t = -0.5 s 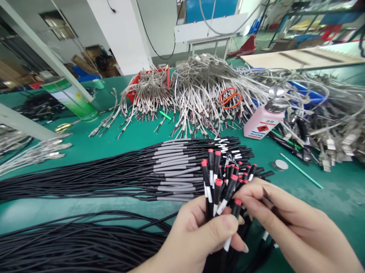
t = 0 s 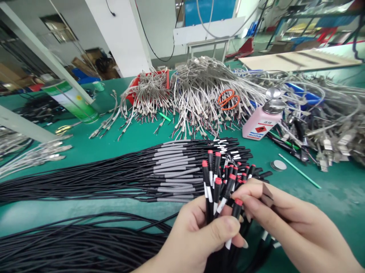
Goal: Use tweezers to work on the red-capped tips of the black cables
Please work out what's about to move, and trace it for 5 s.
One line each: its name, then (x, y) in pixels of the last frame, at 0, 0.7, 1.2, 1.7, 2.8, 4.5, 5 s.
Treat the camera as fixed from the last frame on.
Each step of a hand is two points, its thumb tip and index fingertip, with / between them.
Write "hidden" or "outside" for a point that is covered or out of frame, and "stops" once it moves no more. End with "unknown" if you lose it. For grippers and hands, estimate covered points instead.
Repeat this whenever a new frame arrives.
bunch of black cables with red caps: (218, 196) (220, 199) (197, 184) (192, 182) (208, 182) (198, 186) (198, 188)
silver nail clipper: (229, 159) hidden hidden hidden (239, 200) hidden hidden
long flat metal blade tool: (266, 194) hidden hidden (286, 169) stops
left hand: (246, 219)/(233, 221) (258, 242)/(235, 225) (218, 200)/(214, 199) (214, 196)/(207, 198) (225, 200)/(225, 211) (228, 209)/(216, 206) (229, 211)/(215, 205)
right hand: (240, 201)/(231, 209) (241, 204)/(236, 211) (262, 160)/(256, 161) (236, 163)/(221, 163) (252, 191)/(239, 200) unknown

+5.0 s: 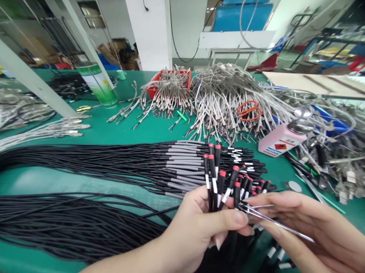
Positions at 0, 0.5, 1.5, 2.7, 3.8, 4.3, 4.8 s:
bunch of black cables with red caps: (219, 188) (226, 188) (226, 190) (234, 196) (231, 193) (225, 188) (225, 190)
silver nail clipper: hidden (276, 216) (270, 221) (287, 201) (336, 183) hidden hidden
long flat metal blade tool: (311, 187) (311, 187) (311, 187) (311, 187) (311, 187) (311, 187) (359, 207)
left hand: (255, 216)/(235, 209) (247, 206)/(248, 225) (244, 206)/(245, 229) (257, 219)/(263, 231) (252, 210)/(251, 216) (245, 202)/(237, 212) (253, 209)/(240, 210)

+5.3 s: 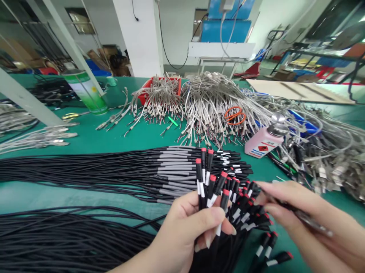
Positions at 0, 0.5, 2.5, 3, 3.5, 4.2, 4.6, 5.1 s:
long flat metal blade tool: (294, 211) hidden (264, 204) (260, 206) (256, 207) (261, 181) (260, 180) (249, 175)
left hand: (229, 207)/(225, 214) (227, 208)/(224, 213) (233, 212)/(224, 214) (230, 210)/(220, 209) (236, 213)/(222, 208) (222, 201)/(220, 207) stops

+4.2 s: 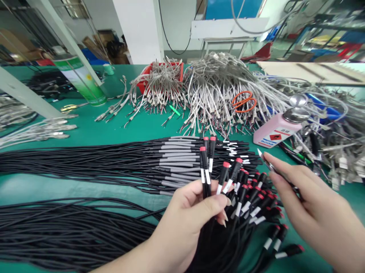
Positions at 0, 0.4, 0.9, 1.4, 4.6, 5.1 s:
bunch of black cables with red caps: (213, 184) (212, 186) (213, 188) (233, 199) (220, 190) (221, 191)
silver nail clipper: hidden hidden (288, 172) (297, 190) (289, 220) (279, 224)
long flat metal blade tool: (278, 174) (272, 171) (263, 167) stops
left hand: (231, 195)/(227, 202) (235, 199)/(227, 201) (235, 197)/(230, 204) (257, 222)/(249, 226) (250, 216)/(245, 209) (244, 210)/(242, 211)
right hand: (270, 179)/(262, 155) (276, 169)/(267, 155) (268, 171)/(259, 162) (281, 197)/(254, 179) (283, 225)/(309, 208) (268, 233)/(295, 214)

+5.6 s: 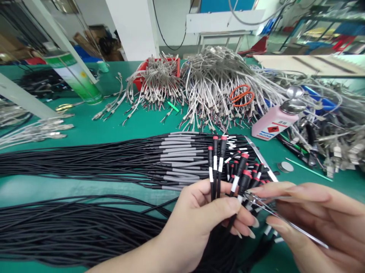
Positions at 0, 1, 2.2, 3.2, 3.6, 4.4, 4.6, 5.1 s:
bunch of black cables with red caps: (225, 180) (228, 185) (235, 189) (238, 191) (231, 187) (228, 184) stops
silver nail clipper: (274, 211) (276, 192) (277, 187) (286, 183) (294, 194) (274, 211) (276, 211) (282, 212)
left hand: (246, 199)/(247, 200) (265, 215)/(239, 202) (263, 210)/(251, 208) (273, 220)/(255, 204) (259, 205)/(247, 198) (255, 206)/(245, 196) (264, 214)/(246, 198) (249, 200)/(247, 210)
right hand: (264, 216)/(290, 199) (256, 194)/(253, 201) (263, 185)/(247, 184) (266, 187)/(249, 187) (282, 191)/(279, 157) (262, 218)/(265, 204) (267, 222)/(271, 198) (275, 216)/(289, 190)

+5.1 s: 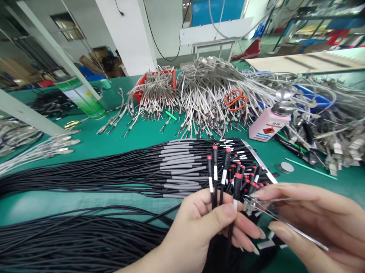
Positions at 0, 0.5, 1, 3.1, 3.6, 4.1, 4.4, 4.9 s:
bunch of black cables with red caps: (221, 187) (222, 186) (236, 196) (222, 187) (224, 188) (233, 200) (220, 195) (217, 194)
silver nail clipper: (274, 214) (266, 212) (273, 185) hidden (292, 201) (286, 204) (272, 199) (274, 199)
left hand: (239, 204)/(240, 214) (238, 201)/(239, 212) (272, 229)/(258, 220) (235, 202)/(236, 202) (238, 197)/(244, 200) (259, 222)/(234, 220) (241, 202)/(227, 205) (242, 202)/(228, 197)
right hand: (269, 219)/(277, 192) (267, 225)/(272, 203) (260, 189)/(243, 183) unknown

